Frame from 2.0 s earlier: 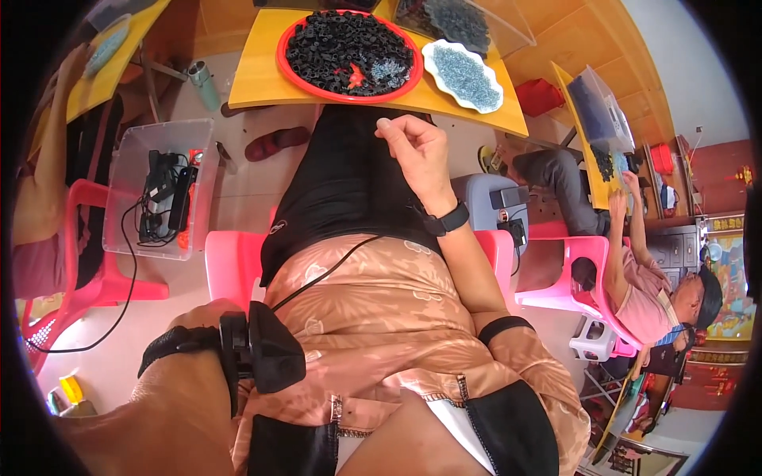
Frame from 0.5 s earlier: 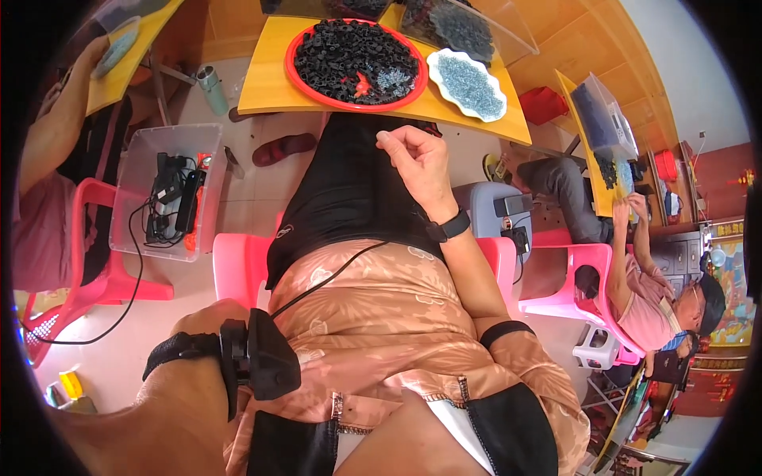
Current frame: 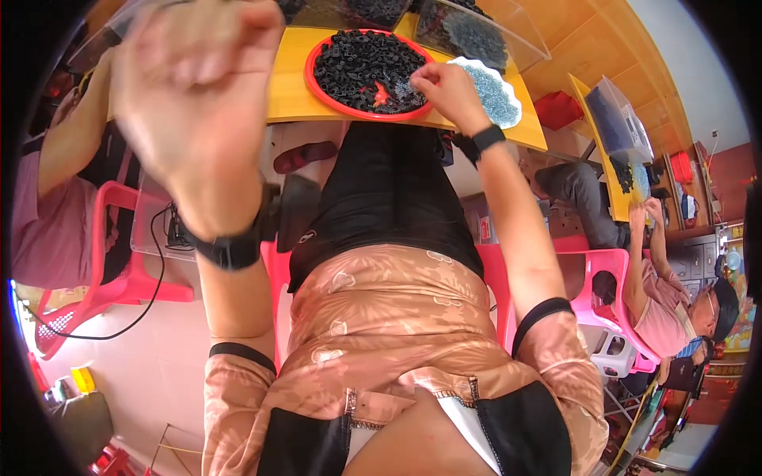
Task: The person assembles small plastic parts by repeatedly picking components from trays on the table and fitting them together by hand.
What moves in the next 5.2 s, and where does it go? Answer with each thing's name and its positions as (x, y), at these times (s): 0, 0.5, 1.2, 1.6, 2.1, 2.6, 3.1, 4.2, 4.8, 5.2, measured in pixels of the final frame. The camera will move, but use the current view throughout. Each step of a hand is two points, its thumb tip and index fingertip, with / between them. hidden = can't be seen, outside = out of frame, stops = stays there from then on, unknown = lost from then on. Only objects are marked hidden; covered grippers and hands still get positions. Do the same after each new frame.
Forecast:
small black plastic clip part: hidden hidden (356, 83) (350, 83) (346, 84) (345, 84) (352, 87) (352, 89) (364, 102) (364, 103)
left hand: (168, 12)/(157, 77) (319, 79)/(328, 105) (350, 90)/(354, 80) (342, 88)/(343, 82) (337, 87)/(343, 84) (340, 86)/(346, 81) (349, 92)/(357, 84) (347, 92)/(359, 86) (357, 100)/(365, 96) (356, 100)/(361, 98)
right hand: (413, 79)/(416, 80) (394, 72)/(400, 71) (369, 78)/(370, 81) (365, 78)/(361, 80) (360, 87)/(355, 85) (357, 88)/(358, 86) (367, 92)/(370, 91) (387, 87)/(381, 104) stops

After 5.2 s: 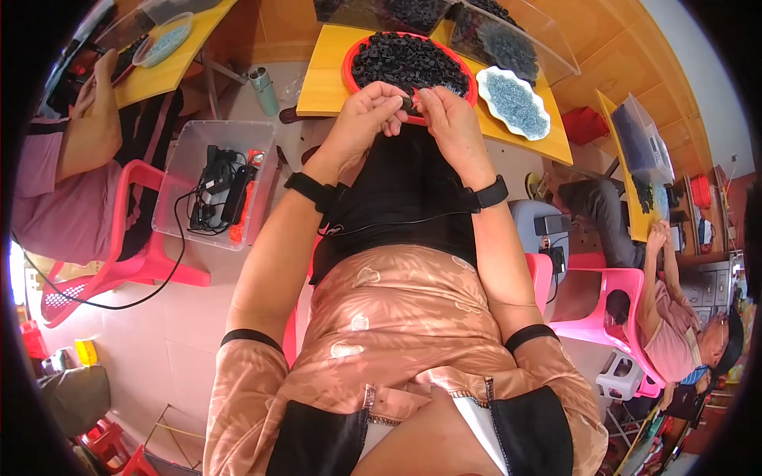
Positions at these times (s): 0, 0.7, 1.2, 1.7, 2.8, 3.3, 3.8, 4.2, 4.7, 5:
small black plastic clip part: (406, 104) (410, 104) (369, 76) (374, 79) (397, 97) (396, 95) (400, 97) (401, 98) (401, 102) (402, 106)
left hand: (399, 99)/(404, 98) (397, 97)/(407, 98) (358, 76)/(367, 72) (360, 77)/(369, 75) (386, 92)/(395, 91) (387, 92)/(395, 90) (392, 95)/(398, 91) (394, 96)/(398, 91) (396, 98)/(401, 95) (398, 103)/(403, 100)
right hand: (425, 94)/(424, 110) (420, 94)/(424, 111) (436, 94)/(438, 91) (418, 89)/(419, 89) (415, 97)/(415, 94) (414, 98)/(414, 95) (413, 99)/(415, 97) (412, 100)/(410, 102) (413, 101)/(409, 109) (415, 108)/(412, 116)

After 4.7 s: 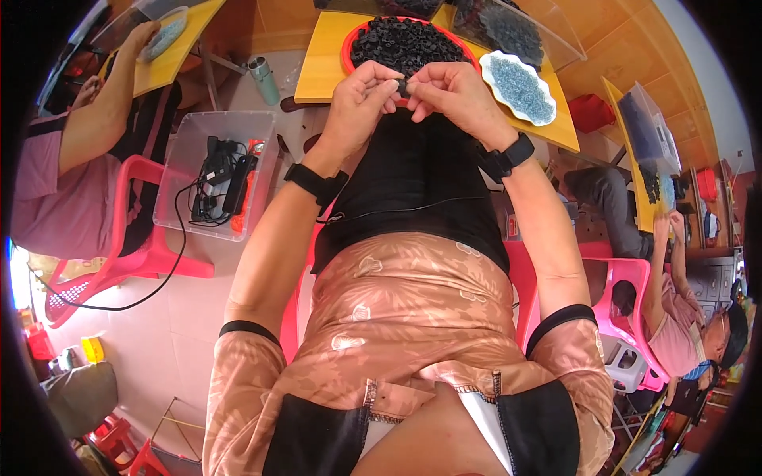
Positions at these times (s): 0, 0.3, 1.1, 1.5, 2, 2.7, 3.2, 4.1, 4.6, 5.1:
left hand: (396, 83)/(401, 80) (398, 88)/(404, 85) (402, 86)/(410, 81) (403, 89)/(411, 86) (392, 77)/(403, 74) (394, 83)/(399, 79) (378, 76)/(381, 82) (385, 80)/(386, 86) (380, 78)/(389, 76) (384, 85)/(390, 75)
right hand: (414, 85)/(410, 93) (416, 92)/(413, 101) (427, 94)/(419, 96) (419, 94)/(416, 94) (430, 74)/(413, 85) (413, 82)/(408, 94) outside (424, 79)/(437, 74) (418, 67)/(419, 62) (430, 66)/(429, 64)

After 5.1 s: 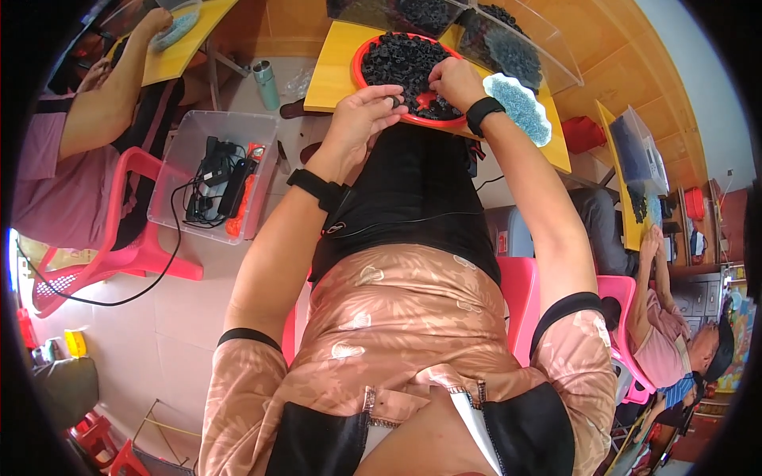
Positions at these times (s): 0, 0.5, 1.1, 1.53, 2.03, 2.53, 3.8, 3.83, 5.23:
small black plastic clip part: (396, 101) (390, 96) (409, 103) (404, 102) (409, 102) hidden (385, 83) (384, 83) (406, 101)
left hand: (392, 100)/(398, 91) (396, 98)/(398, 85) (401, 104)/(406, 93) (398, 100)/(404, 90) (404, 106)/(406, 93) (393, 100)/(393, 91) (374, 86)/(379, 78) (375, 86)/(379, 78) (399, 102)/(400, 95)
right hand: (434, 84)/(433, 82) (436, 77)/(438, 75) (430, 98)/(425, 87) (431, 100)/(428, 84) (430, 101)/(430, 83) (408, 124)/(402, 88) (425, 93)/(421, 86) (424, 93)/(419, 85) (418, 98)/(414, 106)

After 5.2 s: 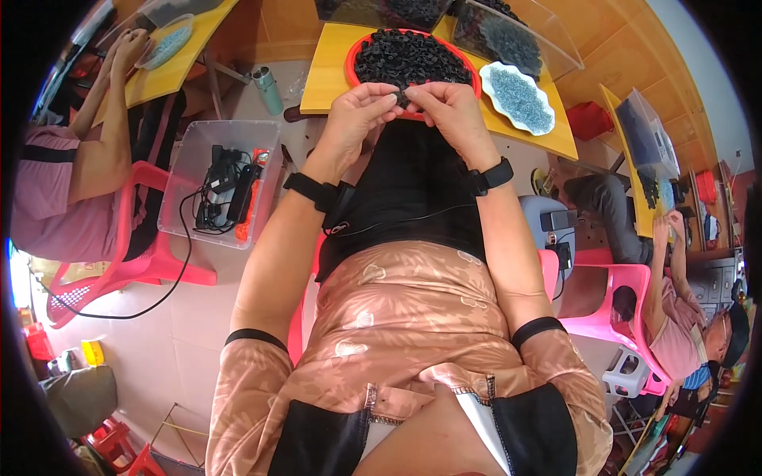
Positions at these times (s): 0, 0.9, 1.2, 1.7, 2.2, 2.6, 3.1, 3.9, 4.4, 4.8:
small black plastic clip part: (400, 96) (403, 99) (405, 100) (408, 99) (405, 97) (405, 98) (406, 101) stops
left hand: (393, 98)/(394, 91) (398, 101)/(400, 97) (400, 104)/(400, 101) (400, 104)/(397, 99) (399, 101)/(396, 97) (398, 104)/(395, 98) (397, 99)/(402, 93) (407, 111)/(408, 99) (407, 112)/(406, 105) (408, 114)/(407, 109)
right hand: (412, 93)/(409, 101) (411, 99)/(406, 104) (414, 101)/(408, 108) (412, 110)/(411, 104) (399, 110)/(411, 93) (399, 114)/(409, 96) (404, 114)/(405, 95) (424, 107)/(418, 111) stops

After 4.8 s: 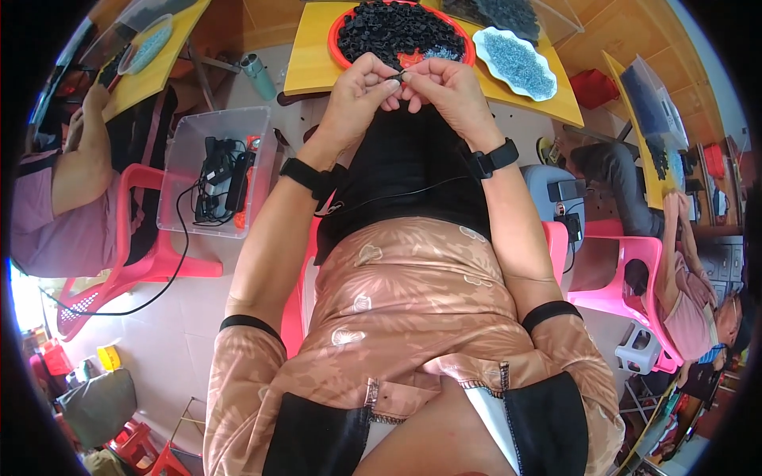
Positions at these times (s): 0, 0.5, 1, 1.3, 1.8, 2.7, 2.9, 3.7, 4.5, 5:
small black plastic clip part: hidden hidden hidden hidden hidden hidden hidden hidden (402, 60) (377, 72)
left hand: (397, 84)/(395, 79) (395, 82)/(396, 76) (397, 79)/(395, 74) (389, 79)/(387, 74) (387, 71)/(386, 66) (393, 72)/(389, 67) (376, 69)/(372, 69) (375, 69)/(371, 69) (375, 67)/(373, 70) (367, 62)/(378, 61)
right hand: (409, 76)/(403, 79) (410, 78)/(406, 82) (406, 83)/(409, 77) (393, 88)/(402, 72) (392, 88)/(398, 70) (406, 93)/(413, 78) outside (417, 53)/(414, 47) (406, 61)/(412, 54) (412, 48)/(411, 38)

